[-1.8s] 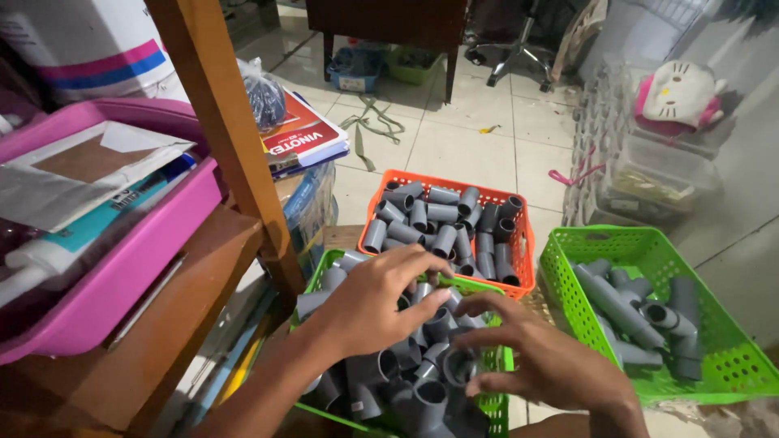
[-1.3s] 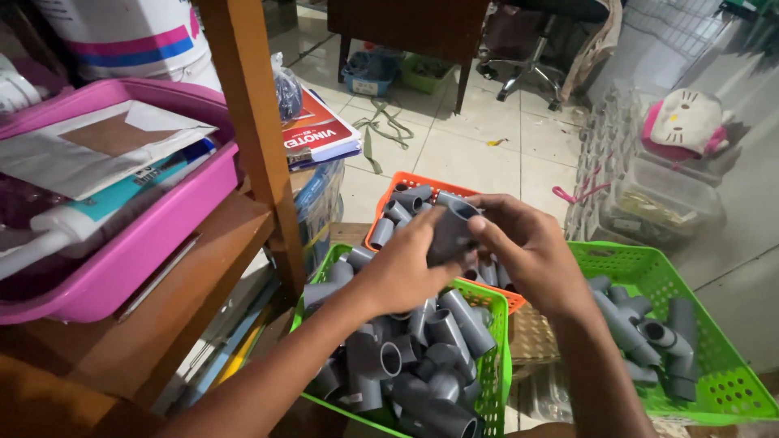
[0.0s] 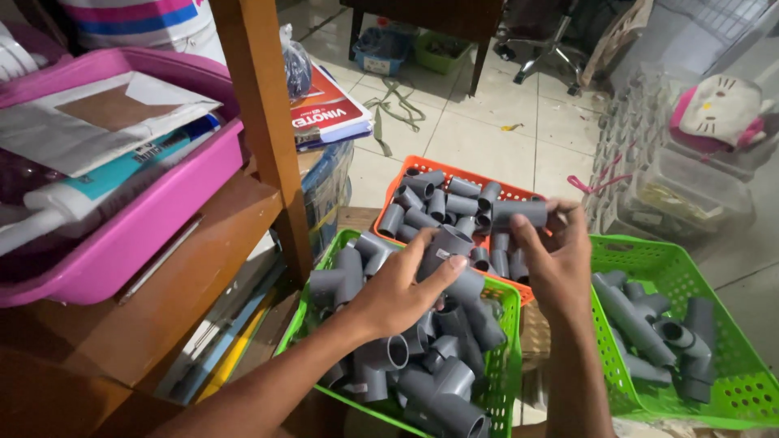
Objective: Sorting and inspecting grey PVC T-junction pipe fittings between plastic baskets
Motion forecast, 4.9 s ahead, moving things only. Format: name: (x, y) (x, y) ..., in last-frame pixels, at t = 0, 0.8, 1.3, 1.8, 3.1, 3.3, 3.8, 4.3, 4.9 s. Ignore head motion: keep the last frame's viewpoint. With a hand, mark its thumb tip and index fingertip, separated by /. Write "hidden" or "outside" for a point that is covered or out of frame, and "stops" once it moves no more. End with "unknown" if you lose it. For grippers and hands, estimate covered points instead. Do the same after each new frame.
grey PVC T-fitting: (448, 263) (445, 275) (434, 271) (440, 277) (439, 280) (440, 278) (437, 274) (437, 271) (422, 254)
short grey PVC pipe: (520, 215) (485, 237) (449, 219) (440, 229) (441, 229) (439, 229) (435, 223) (433, 220) (410, 206)
short grey PVC pipe: hidden hidden hidden hidden hidden hidden hidden (516, 235) (500, 253)
left hand: (459, 260)/(452, 250) (468, 268)/(468, 218) (441, 253)/(450, 195) (440, 251)/(430, 222) (452, 254)/(435, 221) (453, 255)/(435, 219) (447, 251)/(429, 215) (445, 246)/(428, 216) (426, 227)/(415, 204)
right hand: (522, 220)/(545, 210) (484, 251)/(490, 214) (495, 243)/(497, 221) (484, 252)/(490, 230) (496, 250)/(497, 238) (496, 250)/(491, 236) (489, 259)/(496, 246) (504, 236)/(509, 221) (529, 263)/(525, 238)

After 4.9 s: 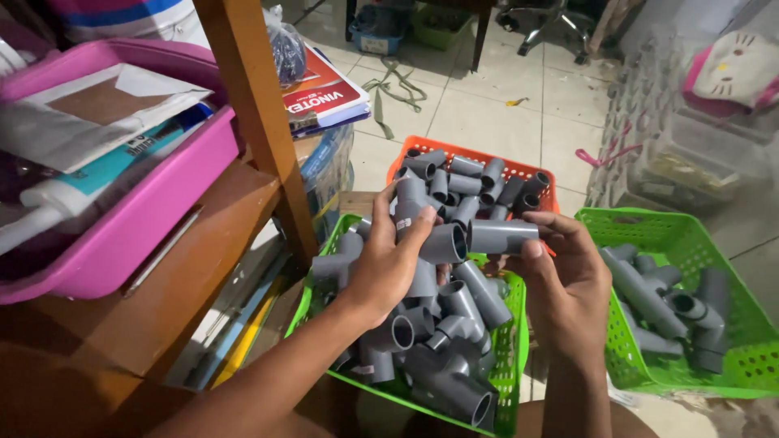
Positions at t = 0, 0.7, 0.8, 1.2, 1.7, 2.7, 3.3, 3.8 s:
grey PVC T-fitting: (424, 240) (427, 247) (430, 247) (462, 263) (454, 244) (446, 225) (451, 238) (462, 244)
short grey PVC pipe: (410, 191) (406, 198) (407, 199) (408, 238) (399, 248) hidden hidden hidden
short grey PVC pipe: (503, 236) (479, 233) (480, 233) (484, 216) (443, 194) (418, 185) (430, 195) (442, 200)
short grey PVC pipe: hidden hidden hidden hidden hidden (524, 202) (507, 220) (520, 217)
left hand: (426, 212)/(415, 189) (431, 223)/(408, 194) (429, 226)/(406, 195) (446, 231)/(446, 193) (449, 253)/(438, 177) (434, 216)/(406, 179) (445, 229)/(418, 192) (451, 234)/(438, 193)
right hand: (532, 245)/(528, 219) (426, 296)/(492, 202) (426, 289)/(492, 204) (470, 282)/(509, 195) (508, 226)/(464, 190) (540, 209)/(541, 186) (482, 258)/(519, 185) (422, 306)/(488, 202)

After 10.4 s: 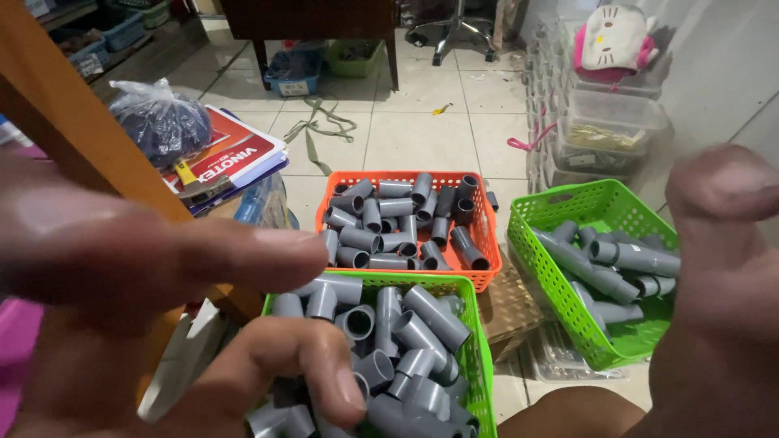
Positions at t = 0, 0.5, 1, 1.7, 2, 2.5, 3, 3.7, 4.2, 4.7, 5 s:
grey PVC T-fitting: (416, 415) (416, 415) (416, 415) (416, 415) (416, 415) (416, 415) (416, 413) (409, 353) (386, 303) (379, 300) (383, 306)

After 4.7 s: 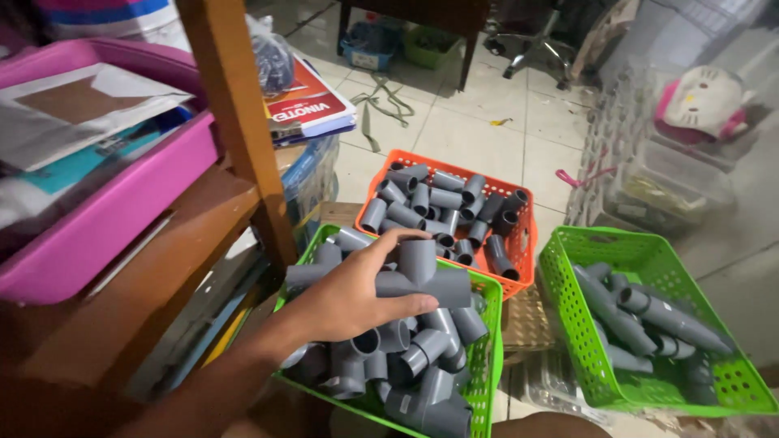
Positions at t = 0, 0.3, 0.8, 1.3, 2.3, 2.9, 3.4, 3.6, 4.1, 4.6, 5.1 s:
grey PVC T-fitting: (420, 280) (423, 286) (427, 290) (423, 290) (417, 256) (409, 272) (414, 280) (404, 287) (398, 278) (394, 261) (388, 257)
short grey PVC pipe: hidden hidden hidden hidden (495, 264) (459, 268) (454, 240) (426, 238) (406, 236) (394, 220) (385, 219)
left hand: (427, 309)/(426, 238) (432, 317)/(431, 243) (432, 325)/(435, 261) (431, 323)/(431, 262) (427, 274)/(418, 242) (426, 277)/(414, 245) (394, 233)/(417, 248) (406, 243)/(419, 219) (392, 235)/(406, 233) (392, 230)/(395, 217) (380, 228)/(386, 207)
right hand: (703, 343)/(744, 316) (603, 218)/(631, 207) (460, 244)/(468, 234) (459, 250)/(461, 235) (506, 270)/(510, 247) (466, 285)/(468, 230) (439, 289)/(477, 231) (447, 285)/(443, 239) (487, 250)/(492, 231) (478, 248)/(489, 237) (474, 254)/(476, 229)

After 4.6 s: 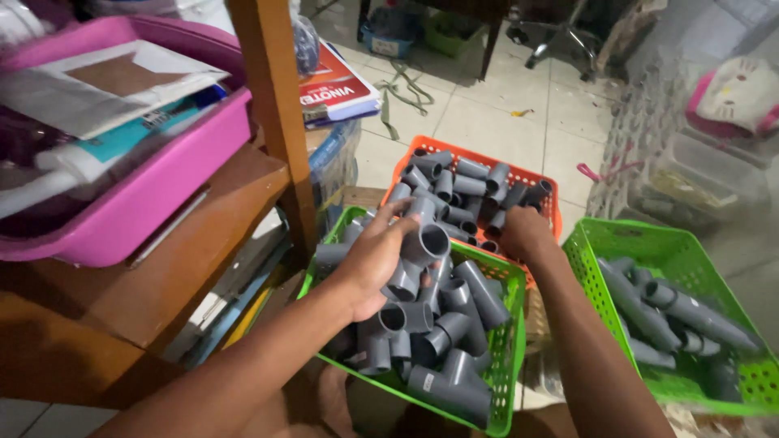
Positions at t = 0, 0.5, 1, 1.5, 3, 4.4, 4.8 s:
grey PVC T-fitting: (417, 249) (412, 244) (416, 245) (416, 255) (454, 280) (451, 261) (448, 254)
short grey PVC pipe: (421, 208) (413, 207) (408, 201) (399, 204) hidden hidden hidden
short dark grey PVC pipe: hidden hidden (540, 230) (478, 251) (446, 232) (430, 210) (423, 205)
short grey PVC pipe: hidden hidden hidden hidden hidden (526, 242) (503, 228)
left hand: (420, 218)/(421, 205) (409, 215)/(412, 195) (412, 213)/(407, 195) (414, 221)/(393, 201) (462, 276)/(463, 219) (449, 254)/(442, 192) (441, 236)/(432, 190)
right hand: (497, 240)/(509, 229) (494, 246)/(497, 221) (558, 242)/(564, 221) (488, 269)/(510, 235) (508, 227)/(502, 201) (534, 251)/(538, 226) (489, 272)/(523, 208)

